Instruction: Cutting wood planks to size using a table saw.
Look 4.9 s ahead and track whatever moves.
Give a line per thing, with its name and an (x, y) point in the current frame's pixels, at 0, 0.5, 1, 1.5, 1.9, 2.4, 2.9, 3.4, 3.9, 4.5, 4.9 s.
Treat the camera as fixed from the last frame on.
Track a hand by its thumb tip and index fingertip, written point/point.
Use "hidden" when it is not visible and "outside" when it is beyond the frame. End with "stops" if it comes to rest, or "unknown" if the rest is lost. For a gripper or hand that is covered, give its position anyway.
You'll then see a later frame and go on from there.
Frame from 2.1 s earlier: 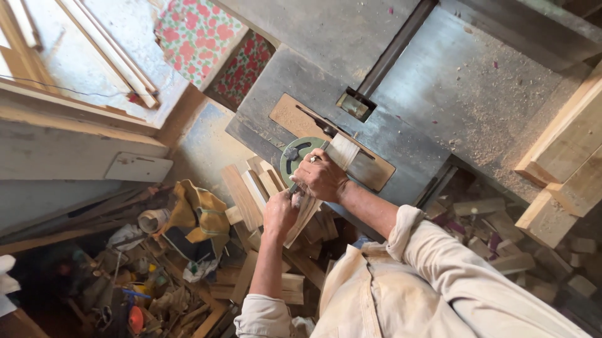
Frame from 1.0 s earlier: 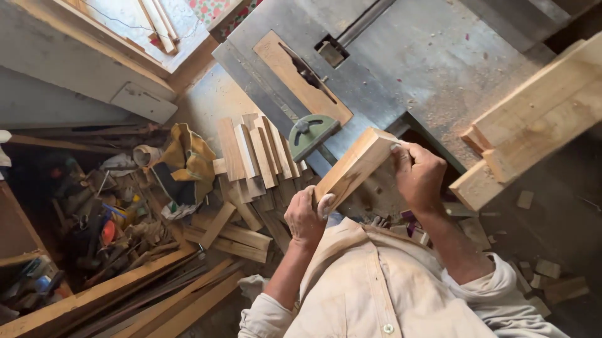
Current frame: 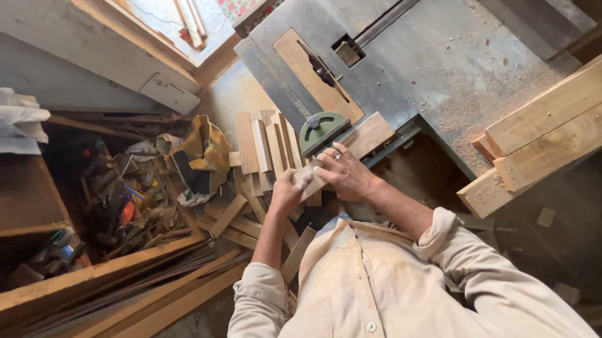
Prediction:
green miter gauge: (323, 131) (323, 131) (325, 128) (323, 129) (321, 129) (317, 122) stops
short pale wood plank: (340, 157) (348, 152) (327, 133) (312, 94) (308, 80) (318, 51) (325, 65) (326, 82) (329, 90) (331, 103) (332, 109)
left hand: (311, 178)/(299, 175) (288, 174)/(303, 183) (280, 169)/(296, 180) (308, 159)/(302, 157) (308, 159)/(302, 162) (303, 154)/(303, 153) (303, 147)/(304, 148) (303, 147)/(300, 150) (302, 145)/(298, 148) (305, 154)/(301, 155) (304, 152)/(299, 154)
right hand: (332, 185)/(317, 172) (320, 179)/(311, 165) (311, 170)/(306, 152) (306, 148)/(307, 139) (302, 141)/(305, 131) (303, 132)/(305, 131) (302, 132)/(304, 131) (299, 130)/(304, 133) (298, 129)/(303, 132) (301, 136)/(306, 138) (300, 137)/(304, 138)

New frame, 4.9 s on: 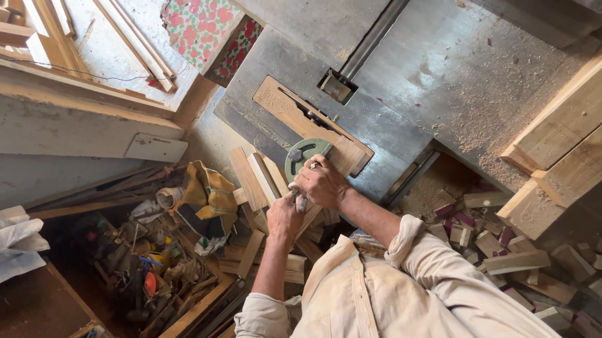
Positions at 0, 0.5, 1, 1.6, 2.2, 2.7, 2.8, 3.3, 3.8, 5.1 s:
green miter gauge: (307, 160) (307, 158) (305, 156) (299, 153) (286, 144) stops
short pale wood plank: (325, 185) (325, 184) (322, 183) (316, 179) (301, 254) (261, 251) (268, 218) stops
thick brown-grained wood plank: (574, 169) (574, 169) (574, 169) (574, 169) (574, 169) (574, 169) (574, 169) outside outside (361, 196)
left hand: (303, 195)/(298, 196) (303, 193)/(298, 196) (301, 192)/(295, 197) (295, 188)/(290, 195) (285, 275)/(289, 275) (265, 279)/(255, 279) (269, 268)/(262, 267) (349, 268)/(342, 265) (356, 281)/(350, 277) (344, 245)/(334, 245)
right hand: (294, 184)/(299, 184) (294, 183)/(297, 182) (291, 181)/(297, 180) (285, 177)/(291, 176) (336, 247)/(332, 245) (410, 286)/(408, 278) (423, 283)/(425, 277) (549, 153)/outside outside (337, 241)/(343, 247)

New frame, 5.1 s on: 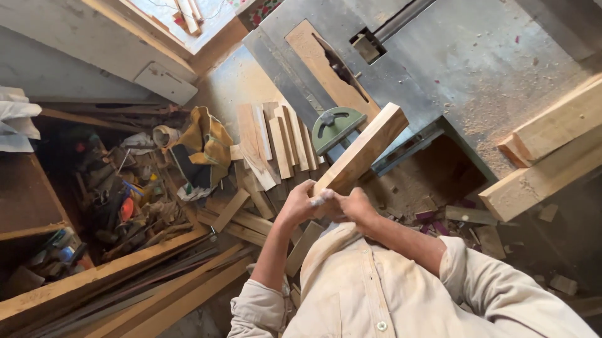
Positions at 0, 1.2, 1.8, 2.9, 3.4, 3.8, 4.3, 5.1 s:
green miter gauge: (337, 129) (328, 120) (328, 120) (326, 114) (325, 112) (325, 111) (325, 117) (324, 111)
thick brown-grained wood plank: (362, 152) (344, 146) (346, 145) (340, 141) (339, 139) (339, 139) (340, 143) (338, 138)
left hand: (333, 191)/(321, 193) (318, 149)/(305, 160) (318, 148)/(305, 157) (315, 142)/(304, 151) (315, 139)/(302, 149) (314, 138)/(301, 149) (314, 144)/(303, 152) (313, 139)/(298, 149)
right hand: (327, 188)/(329, 197) (316, 140)/(319, 136) (316, 137)/(319, 135) (312, 130)/(315, 127) (312, 127)/(316, 126) (311, 126)/(316, 124) (311, 133)/(315, 131) (310, 127)/(314, 125)

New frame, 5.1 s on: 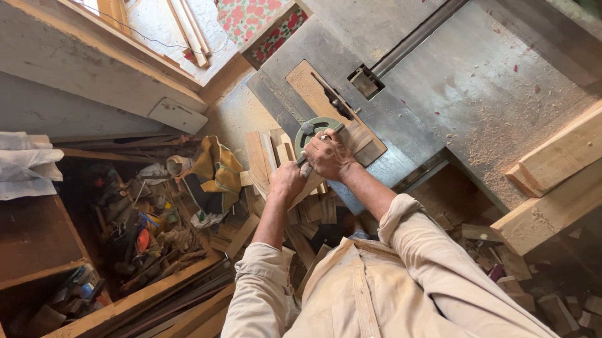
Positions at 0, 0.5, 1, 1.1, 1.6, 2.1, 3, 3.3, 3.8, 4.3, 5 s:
green miter gauge: (317, 137) (316, 136) (316, 136) (316, 135) (315, 133) (314, 130) (312, 125) (311, 123) (337, 156) (337, 156) (336, 163)
thick brown-grained wood plank: (331, 163) (330, 162) (330, 163) (330, 163) (330, 160) (329, 157) (326, 152) (324, 148) (330, 203) (351, 208) (350, 194)
left hand: (310, 164)/(297, 175) (309, 163)/(296, 173) (311, 163)/(296, 175) (310, 162)/(296, 174) (309, 160)/(296, 170) (308, 158)/(295, 170) (306, 152)/(294, 164) (304, 148)/(292, 158) (326, 219)/(326, 219) (352, 255)/(349, 252) (319, 207)/(308, 211)
right hand: (304, 154)/(309, 151) (303, 152)/(308, 150) (304, 153)/(308, 151) (303, 153)/(308, 151) (303, 150)/(307, 149) (302, 147)/(307, 147) (299, 142)/(303, 141) (298, 139)/(301, 138) (355, 210)/(370, 193) (338, 227)/(325, 214) (326, 194)/(322, 176)

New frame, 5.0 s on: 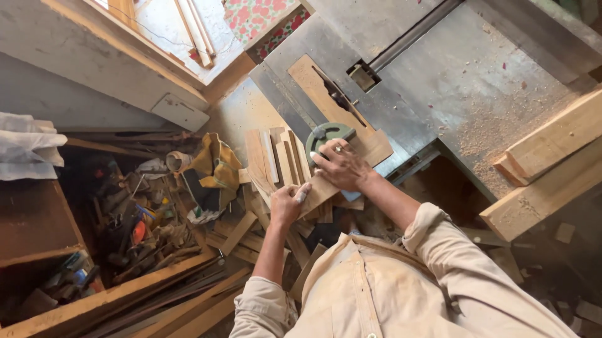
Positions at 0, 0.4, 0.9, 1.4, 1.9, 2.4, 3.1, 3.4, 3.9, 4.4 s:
green miter gauge: (327, 140) (327, 141) (326, 140) (325, 139) (325, 138) (322, 136) (321, 135) (321, 133) (321, 131) (320, 127)
thick brown-grained wood plank: (340, 174) (340, 165) (340, 164) (339, 161) (339, 160) (338, 157) (336, 158) (336, 155) (336, 152) (334, 149)
left hand: (310, 185)/(300, 191) (320, 174)/(310, 179) (318, 168)/(311, 176) (318, 167)/(308, 177) (317, 166)/(308, 175) (317, 163)/(307, 172) (315, 162)/(306, 171) (314, 160)/(305, 170) (314, 158)/(302, 168) (311, 154)/(302, 164)
right hand: (317, 171)/(313, 154) (315, 163)/(321, 155) (315, 158)/(319, 153) (314, 157)/(320, 153) (314, 155)/(319, 153) (312, 151)/(318, 150) (310, 149)/(317, 148) (309, 148)/(315, 147) (309, 145)/(315, 144) (307, 141)/(313, 140)

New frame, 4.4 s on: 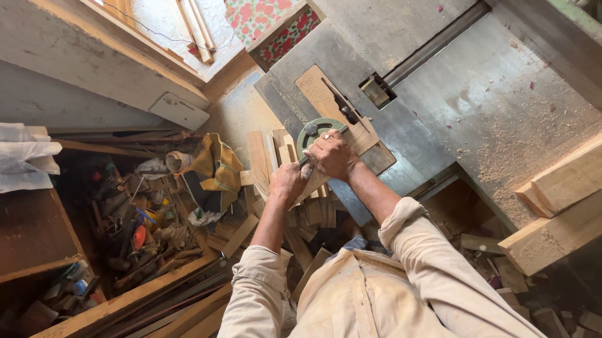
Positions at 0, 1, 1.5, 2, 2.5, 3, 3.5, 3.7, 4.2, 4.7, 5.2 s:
green miter gauge: (320, 137) (314, 129) (340, 175) stops
thick brown-grained wood plank: (335, 161) (328, 153) (343, 216) (471, 286) (467, 100) (418, 104) (416, 306) (315, 307) (266, 242) (275, 182) (275, 182)
thick light wood plank: (567, 176) (567, 176) (567, 176) (567, 176) (567, 176) (567, 176) (567, 176) (567, 176) (567, 176) outside outside
left hand: (311, 165)/(301, 174) (305, 155)/(296, 165) (336, 204)/(325, 212) (427, 281)/(421, 275) (373, 301)/(370, 298) (334, 307)/(333, 305) (409, 328)/(373, 287) (345, 323)/(313, 306) (278, 248)/(252, 254) (349, 258)/(342, 256) (346, 266)/(341, 262)
right hand: (306, 153)/(313, 152) (299, 143)/(307, 143) (333, 200)/(334, 193) (513, 263)/(524, 250) (523, 110)/(544, 101) (449, 110)/(465, 96) (416, 302)/(412, 277) (412, 302)/(408, 284) (481, 299)/(482, 291) (589, 152)/outside outside

